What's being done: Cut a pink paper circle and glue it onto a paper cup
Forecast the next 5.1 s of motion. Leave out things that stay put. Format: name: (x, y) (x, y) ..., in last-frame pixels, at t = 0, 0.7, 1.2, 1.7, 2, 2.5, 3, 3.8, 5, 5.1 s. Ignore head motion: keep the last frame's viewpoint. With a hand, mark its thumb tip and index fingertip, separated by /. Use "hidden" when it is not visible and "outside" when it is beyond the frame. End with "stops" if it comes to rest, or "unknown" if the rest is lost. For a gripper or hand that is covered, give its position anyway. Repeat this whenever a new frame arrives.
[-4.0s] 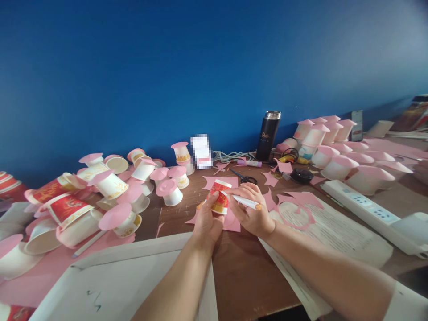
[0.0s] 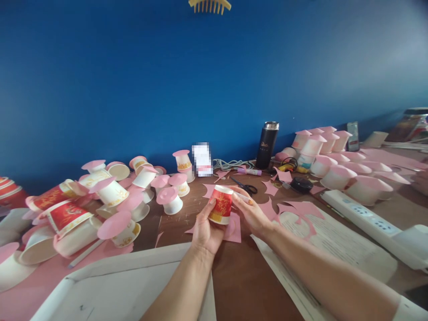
white glue pen with orange end: (242, 196) (250, 196) (251, 210) (248, 208) (248, 207) (247, 208) (246, 208) (255, 204) (250, 205) (250, 205)
left hand: (216, 199)/(217, 197) (222, 202)/(220, 199) (222, 203)/(219, 196) (224, 204)/(221, 198) (224, 204)/(222, 198) (225, 204)/(221, 199) (225, 205)/(222, 200) (228, 204)/(225, 198) stops
right hand: (234, 194)/(228, 187) (240, 193)/(239, 182) (235, 204)/(229, 197) (234, 205)/(227, 200) (234, 204)/(228, 199) (233, 205)/(228, 200) (232, 206)/(227, 202) (239, 199)/(232, 196) (236, 201)/(230, 199) (236, 201)/(230, 199)

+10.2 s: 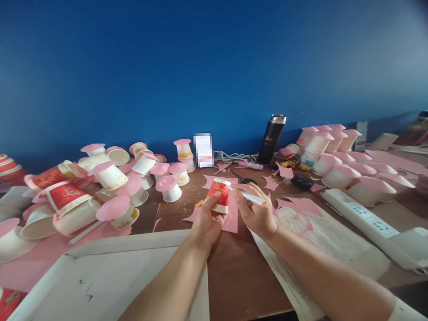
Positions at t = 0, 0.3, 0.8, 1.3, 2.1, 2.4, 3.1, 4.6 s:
white glue pen with orange end: (252, 198) (251, 198) (250, 198) (249, 199) (257, 190) (248, 185) (242, 188) (248, 198)
right hand: (237, 193)/(231, 188) (236, 193)/(230, 189) (236, 194)/(230, 190) (235, 195)/(229, 192) (244, 185)/(241, 176) (243, 179)/(238, 176) (234, 187)/(236, 177) (235, 194)/(229, 191)

